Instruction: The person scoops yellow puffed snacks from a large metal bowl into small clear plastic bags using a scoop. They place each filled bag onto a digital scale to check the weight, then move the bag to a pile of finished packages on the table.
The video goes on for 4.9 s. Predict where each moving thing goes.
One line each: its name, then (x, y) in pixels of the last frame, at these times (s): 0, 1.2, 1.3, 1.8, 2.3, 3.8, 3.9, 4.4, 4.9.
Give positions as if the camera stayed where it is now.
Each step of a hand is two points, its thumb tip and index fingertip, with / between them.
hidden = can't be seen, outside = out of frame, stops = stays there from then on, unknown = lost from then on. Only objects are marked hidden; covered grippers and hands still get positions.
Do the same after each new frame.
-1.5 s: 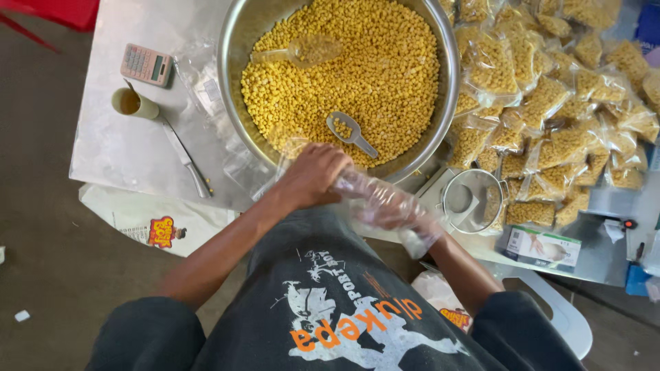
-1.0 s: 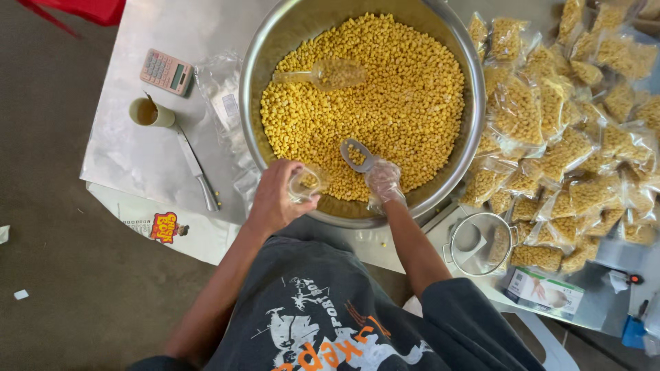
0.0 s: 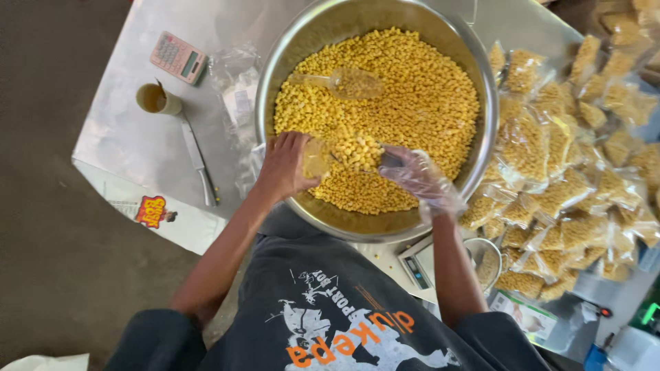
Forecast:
grey plastic scoop: (366, 153) (431, 158) (412, 167) (357, 170) (394, 166) (366, 149) stops
small clear plastic snack bag: (313, 159) (363, 155) (358, 162) (322, 170) (347, 158) (385, 169) (403, 185) (468, 240) (449, 246)
left hand: (319, 179)/(308, 137) (370, 176)/(362, 135) (364, 181)/(354, 137) (331, 186)/(319, 146) (356, 186)/(361, 145) (350, 181)/(335, 136) (347, 175)/(334, 148) (356, 183)/(353, 178) (348, 190)/(346, 186)
right hand: (379, 173)/(383, 147) (458, 161)/(467, 170) (432, 172)/(441, 173) (355, 181)/(357, 169) (424, 181)/(421, 158) (407, 189)/(409, 179) (437, 209)/(433, 194) (467, 268)/(471, 264) (428, 284)/(426, 281)

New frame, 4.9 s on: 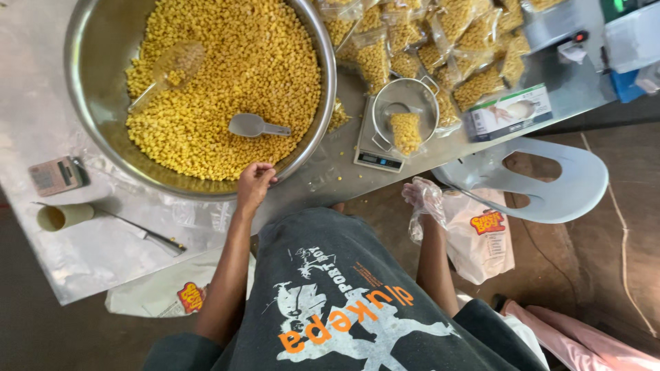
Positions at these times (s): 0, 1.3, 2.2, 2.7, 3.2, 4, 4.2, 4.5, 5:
small clear plastic snack bag: (405, 132) (399, 114) (170, 121) (134, 122) (166, 128) (407, 125) (401, 138) (397, 129) (397, 129)
left hand: (273, 169)/(272, 167) (304, 177)/(308, 179) (179, 124)/(176, 115) (145, 126)/(139, 113) (145, 139)/(156, 132) (291, 159)/(293, 164) (300, 169)/(301, 173) (294, 176)/(296, 179) (294, 175)/(294, 178)
right hand: (415, 177)/(414, 176) (408, 122)/(403, 122) (213, 153)/(215, 120) (174, 152)/(177, 118) (207, 138)/(209, 110) (414, 137)/(415, 130) (409, 159)/(409, 154) (395, 181)/(393, 179) (389, 178)/(388, 177)

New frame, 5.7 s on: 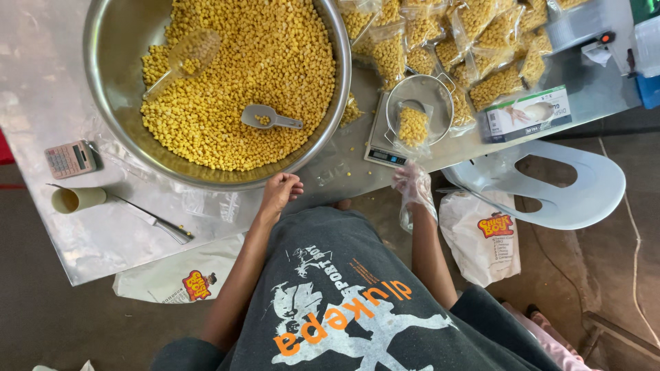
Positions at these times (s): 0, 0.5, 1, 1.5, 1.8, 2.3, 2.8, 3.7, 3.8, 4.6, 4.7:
small clear plastic snack bag: (412, 127) (364, 112) (241, 121) (240, 146) (250, 158) (230, 164) (229, 178) (252, 195) (257, 194) (300, 159) (307, 155)
left hand: (295, 176)/(297, 180) (306, 147)/(321, 151) (241, 125)/(242, 119) (218, 146)/(226, 140) (242, 143)/(258, 141) (193, 173)/(203, 137) (224, 191)/(219, 176) (233, 195)/(228, 185) (243, 196)/(237, 186) (270, 140)/(277, 137) (271, 138)/(272, 132)
right hand: (407, 163)/(404, 167) (381, 128)/(379, 132) (275, 157)/(279, 133) (242, 132)/(242, 107) (246, 155)/(236, 137) (241, 151)/(240, 137) (244, 170)/(239, 160) (258, 183)/(258, 171) (263, 186)/(262, 176) (304, 182)/(298, 161) (316, 170)/(310, 155)

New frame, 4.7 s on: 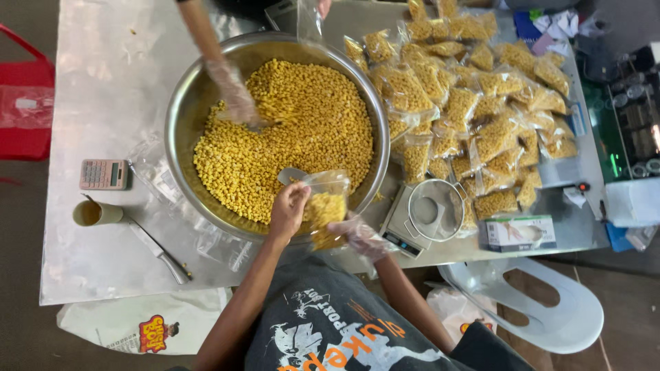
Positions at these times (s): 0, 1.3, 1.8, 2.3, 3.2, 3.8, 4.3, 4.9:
small clear plastic snack bag: hidden (239, 253) (268, 239) (293, 210) (277, 197) (290, 208) (229, 200) (226, 209)
left hand: (304, 187)/(304, 184) (235, 255)/(222, 264) (259, 236)/(258, 231) (278, 220)/(279, 224) (295, 209)/(290, 215) (301, 210)/(295, 225) (293, 247)/(295, 184) (244, 218)/(219, 192)
right hand: (334, 222)/(327, 212) (359, 180)/(356, 179) (267, 227)/(253, 197) (301, 193)/(313, 183) (294, 203)/(300, 205) (303, 246)/(281, 232) (297, 229)/(272, 222) (301, 198)/(303, 188)

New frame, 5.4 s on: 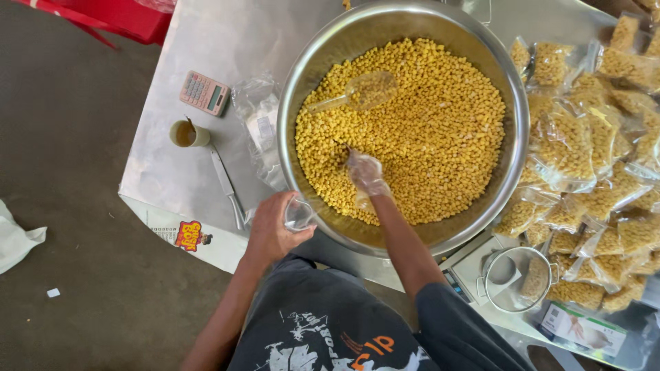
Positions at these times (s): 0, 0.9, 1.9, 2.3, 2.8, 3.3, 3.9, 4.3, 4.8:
grey plastic scoop: (353, 157) (425, 180) (497, 185) (396, 188) (398, 190) (424, 194) (441, 188) (419, 184) (396, 179)
small clear plastic snack bag: (298, 214) (378, 193) (393, 210) (357, 213) (340, 209) (367, 204) (373, 208) (399, 234) (429, 252)
left hand: (313, 228)/(296, 192) (382, 208)/(383, 158) (403, 210)/(390, 160) (366, 216)/(349, 168) (350, 218)/(340, 173) (385, 220)/(383, 170) (389, 212)/(374, 166) (400, 237)/(398, 187) (365, 197)/(357, 189)
right hand: (353, 164)/(354, 150) (452, 199)/(455, 175) (527, 200)/(539, 189) (406, 199)/(408, 192) (416, 216)/(416, 192) (450, 212)/(446, 194) (463, 216)/(471, 198) (423, 215)/(418, 200) (443, 225)/(438, 217)

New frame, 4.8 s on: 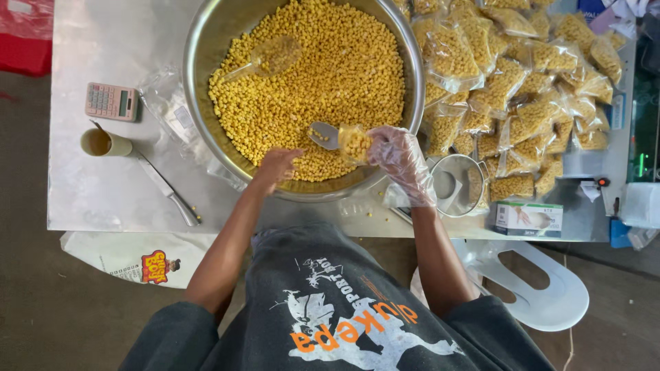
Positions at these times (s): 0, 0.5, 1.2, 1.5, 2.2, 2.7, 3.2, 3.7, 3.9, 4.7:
small clear plastic snack bag: (355, 144) (313, 121) (286, 121) (313, 139) (467, 186) (460, 193) (460, 193) (460, 193) (460, 191) (346, 139)
left hand: (307, 152)/(300, 154) (315, 125)/(310, 115) (259, 117)/(270, 110) (300, 129)/(312, 124) (387, 179)/(388, 188) (347, 189)/(347, 195) (337, 196)/(338, 201) (325, 194)/(325, 199) (327, 192)/(328, 197) (320, 124)/(327, 119)
right hand: (374, 141)/(368, 137) (368, 133)/(356, 128) (334, 120)/(327, 111) (336, 144)/(338, 139) (461, 206)/(461, 199) (428, 239)/(424, 237) (421, 236)/(421, 234) (425, 224)/(426, 223) (430, 214)/(441, 210) (376, 161)/(379, 149)

